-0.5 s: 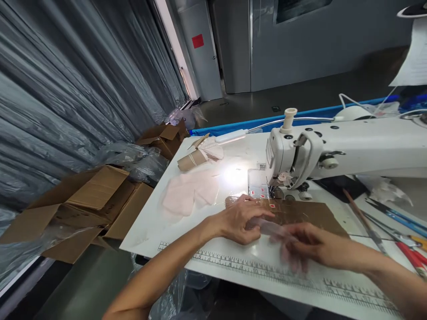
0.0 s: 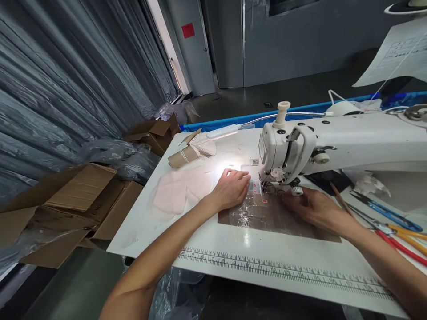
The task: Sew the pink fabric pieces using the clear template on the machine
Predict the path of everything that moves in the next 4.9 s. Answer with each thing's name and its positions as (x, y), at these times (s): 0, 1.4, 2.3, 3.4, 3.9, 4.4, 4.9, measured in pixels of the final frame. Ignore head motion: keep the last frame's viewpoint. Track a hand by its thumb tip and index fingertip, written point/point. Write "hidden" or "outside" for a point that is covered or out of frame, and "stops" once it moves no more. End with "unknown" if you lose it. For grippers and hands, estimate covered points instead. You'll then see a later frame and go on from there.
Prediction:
sheer pale pink fabric piece: (253, 187) (250, 203) (250, 205) (254, 205) (258, 206) stops
left hand: (249, 188)/(252, 183) (245, 201)/(236, 181) (242, 201)/(235, 183) (253, 199)/(251, 196) (261, 200)/(263, 188) stops
right hand: (284, 201)/(296, 208) (269, 214)/(258, 203) (270, 209)/(257, 199) (278, 216)/(262, 212) (276, 213)/(263, 203) stops

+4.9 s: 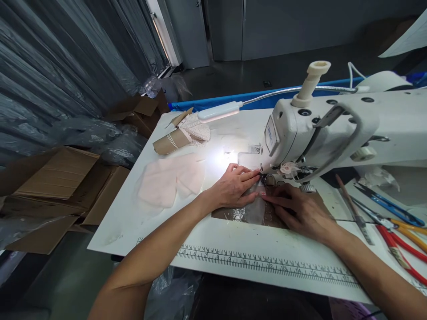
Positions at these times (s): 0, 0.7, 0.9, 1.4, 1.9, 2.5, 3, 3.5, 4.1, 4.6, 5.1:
sheer pale pink fabric piece: (255, 201) (255, 204) (257, 205) (259, 202) (261, 199) (263, 196) (261, 196) (260, 198) (257, 185) stops
left hand: (258, 194)/(261, 180) (260, 197)/(260, 188) (261, 199)/(258, 200) (259, 205)/(262, 193) (261, 197)/(259, 184) (259, 206)/(260, 204) (256, 212)/(261, 209) (256, 217)/(257, 210) (255, 216)/(257, 206) (255, 210)/(261, 197) (255, 208)/(262, 191)
right hand: (276, 206)/(261, 199) (276, 209)/(262, 198) (276, 208)/(262, 200) (276, 208)/(262, 197) (275, 207)/(263, 194) (286, 189)/(275, 187) (277, 196)/(266, 187) (275, 202)/(262, 192) stops

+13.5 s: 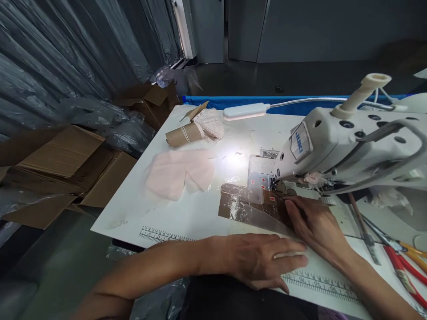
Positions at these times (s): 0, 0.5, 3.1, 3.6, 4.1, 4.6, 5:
sheer pale pink fabric piece: (254, 192) (254, 192) (267, 197) (266, 193) (275, 190) (268, 179) (259, 168)
left hand: (297, 296)/(304, 264) (299, 301)/(293, 269) (267, 187)/(266, 186) (264, 187)/(265, 186) (277, 200)/(277, 199) (263, 173)/(261, 178) (253, 167)/(253, 166)
right hand: (288, 205)/(284, 205) (270, 209)/(284, 224) (293, 197)/(290, 191) (275, 185)/(274, 186) (282, 201)/(279, 204) (288, 204)/(281, 200) (290, 201)/(282, 199)

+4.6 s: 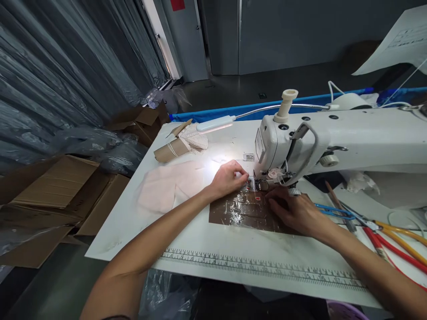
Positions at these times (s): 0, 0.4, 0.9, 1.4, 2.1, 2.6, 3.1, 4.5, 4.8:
sheer pale pink fabric piece: (252, 180) (242, 172) (245, 188) (252, 184) (251, 181) (250, 184) (250, 183) (246, 213) (251, 204)
left hand: (246, 176)/(245, 181) (236, 171)/(236, 170) (239, 188)/(241, 189) (254, 193)/(250, 187) (252, 186)/(251, 181) (249, 196)/(254, 196) (249, 195)/(255, 194) (268, 247)/(251, 231) (250, 213)/(251, 194)
right hand: (272, 201)/(266, 199) (273, 198)/(267, 197) (273, 201)/(264, 200) (268, 209)/(255, 198) (270, 206)/(258, 193) (283, 196)/(274, 193) (285, 196)/(278, 197) (289, 199)/(281, 199) (284, 201)/(275, 202)

